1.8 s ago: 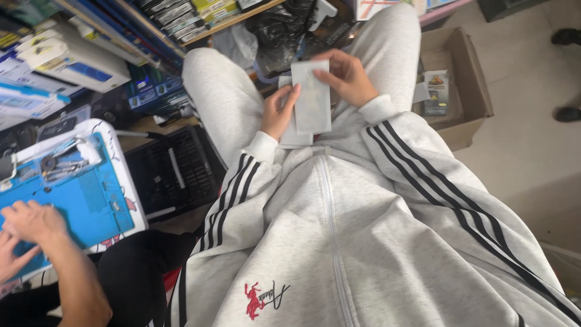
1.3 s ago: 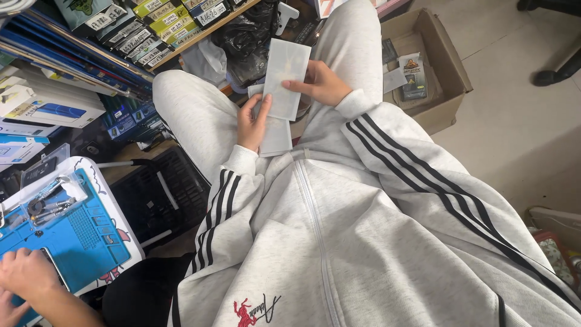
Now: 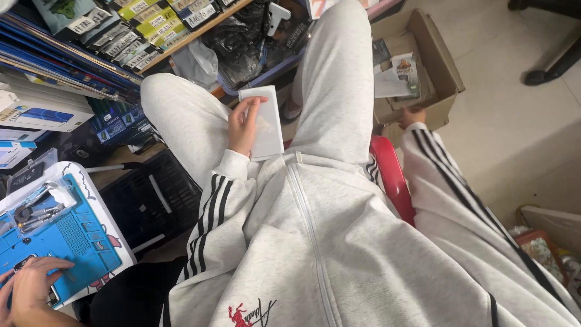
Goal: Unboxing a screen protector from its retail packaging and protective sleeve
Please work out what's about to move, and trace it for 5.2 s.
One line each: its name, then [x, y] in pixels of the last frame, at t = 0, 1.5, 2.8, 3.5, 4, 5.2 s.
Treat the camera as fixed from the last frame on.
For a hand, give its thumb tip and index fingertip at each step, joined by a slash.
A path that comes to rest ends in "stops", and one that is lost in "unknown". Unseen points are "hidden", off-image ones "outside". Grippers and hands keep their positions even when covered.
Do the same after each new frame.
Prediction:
translucent white sleeve: hidden [270, 105] [277, 111] [275, 109] [261, 107] [261, 115]
black screen protector with gold logo: hidden hidden hidden [279, 64] [296, 50] [253, 75]
stack of white sleeved screen protectors: [263, 123] [259, 144] stops
left hand: [258, 100]/[268, 100] [265, 105]/[256, 91] [270, 109]/[268, 101] [266, 108]/[268, 105] [251, 102]/[252, 101] [247, 96]/[254, 96]
right hand: [402, 107]/[414, 106] [268, 77]/[272, 73] [271, 83]/[271, 85] [281, 64]/[276, 63] [319, 37]/[309, 38] [261, 100]/[249, 93]

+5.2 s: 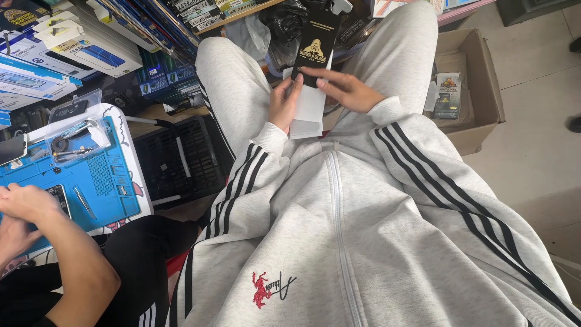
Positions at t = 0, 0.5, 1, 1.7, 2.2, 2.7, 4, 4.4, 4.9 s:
black screen protector with gold logo: [314, 55] [329, 57] [327, 69] [323, 57] [326, 60] [314, 55] [328, 56] [322, 57] [327, 59]
left hand: [302, 76]/[308, 77] [309, 84]/[315, 84] [313, 87]/[318, 88] [308, 77]/[313, 84] [309, 83]/[314, 84] [301, 80]/[305, 80] [309, 84]/[314, 83] stops
right hand: [317, 81]/[305, 72] [326, 71]/[321, 43] [344, 50]/[326, 46] [316, 83]/[303, 74] [334, 57]/[338, 24] [318, 86]/[302, 75] [344, 47]/[353, 14] [317, 87]/[304, 66] [328, 62]/[332, 26]

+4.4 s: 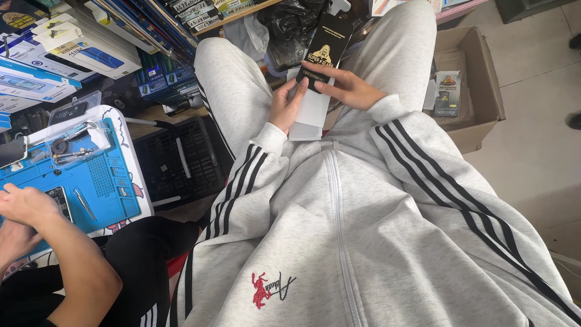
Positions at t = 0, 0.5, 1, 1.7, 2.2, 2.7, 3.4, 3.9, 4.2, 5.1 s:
right hand: [318, 86]/[305, 65] [329, 61]/[333, 25] [323, 65]/[316, 42] [318, 79]/[304, 74] [341, 50]/[352, 15] [322, 77]/[305, 74] [321, 77]/[310, 55] [331, 60]/[313, 67] [343, 48]/[346, 17] [346, 45]/[337, 23]

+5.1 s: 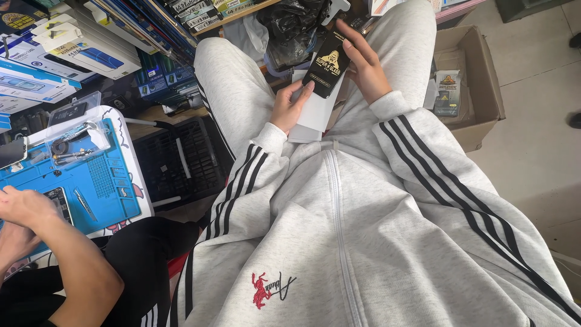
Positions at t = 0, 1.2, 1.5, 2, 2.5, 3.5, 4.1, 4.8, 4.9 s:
translucent white sleeve: [318, 104] [315, 101] [313, 100] [315, 101] [311, 97] [308, 93] [309, 111] [317, 100] [317, 99]
black screen protector with gold logo: [328, 64] [324, 57] [322, 55] [323, 57] [316, 51] [308, 48] [322, 68] [353, 33] [349, 35]
left hand: [312, 87]/[318, 87] [307, 82]/[313, 84] [306, 81]/[310, 83] [308, 83]/[314, 83] [303, 75]/[309, 77] [298, 76]/[304, 77] [305, 79]/[314, 80] [313, 84]/[316, 87] [312, 84]/[316, 85]
right hand: [347, 45]/[338, 23] [327, 64]/[320, 39] [319, 79]/[305, 73] [333, 56]/[338, 21] [319, 75]/[307, 71] [327, 68]/[324, 36] [328, 72]/[323, 58] [356, 39]/[360, 24] [351, 43]/[354, 25]

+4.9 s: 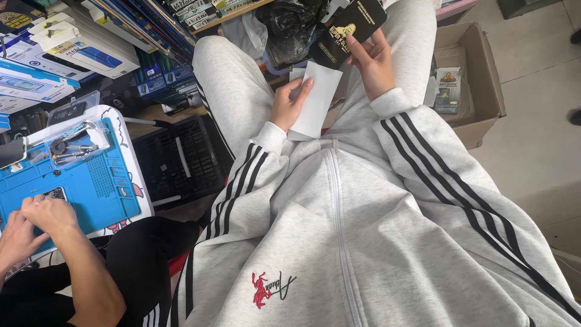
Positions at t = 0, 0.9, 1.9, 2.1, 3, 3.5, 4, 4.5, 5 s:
translucent white sleeve: [316, 99] [316, 100] [315, 96] [319, 87] [410, 24] [457, 128] [434, 94] stops
black screen protector with gold logo: [348, 35] [337, 50] hidden hidden hidden hidden hidden hidden hidden
stack of white sleeved screen protectors: [299, 134] [299, 135] [303, 134] [304, 131] [312, 105] [311, 105] [311, 106] [309, 106] [301, 135]
right hand: [349, 42]/[352, 24] [340, 51]/[355, 16] [326, 75]/[323, 61] [330, 65]/[330, 54] [418, 21]/[414, 12] [449, 132]/[454, 131] [458, 112]/[459, 114] [449, 18]/[449, 17] [325, 78]/[323, 73]

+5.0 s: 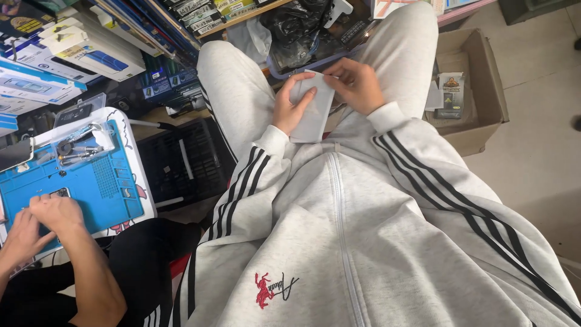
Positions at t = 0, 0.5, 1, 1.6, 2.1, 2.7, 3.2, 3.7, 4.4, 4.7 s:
translucent white sleeve: [310, 105] [320, 96] [321, 98] [322, 100] [329, 95] [327, 92] [325, 90] [319, 90] [321, 106] [316, 102]
black screen protector with gold logo: hidden hidden hidden hidden [341, 57] [347, 54] [343, 48] [369, 38] [340, 61] [327, 60]
left hand: [315, 93]/[313, 79] [319, 94]/[313, 77] [320, 95]/[316, 82] [323, 97]/[318, 84] [325, 100]/[327, 94] [319, 91]/[322, 92] [317, 88]/[322, 89] [313, 87]/[316, 87] [318, 89]/[322, 97] [311, 83]/[317, 89]
right hand: [328, 81]/[327, 76] [335, 69]/[337, 66] [334, 71]/[334, 67] [336, 69]/[333, 77] [348, 57]/[345, 60] [350, 56]/[347, 55] [350, 54]/[342, 53] [393, 33]/[382, 28] [355, 49]/[348, 47] [341, 58]/[351, 23]

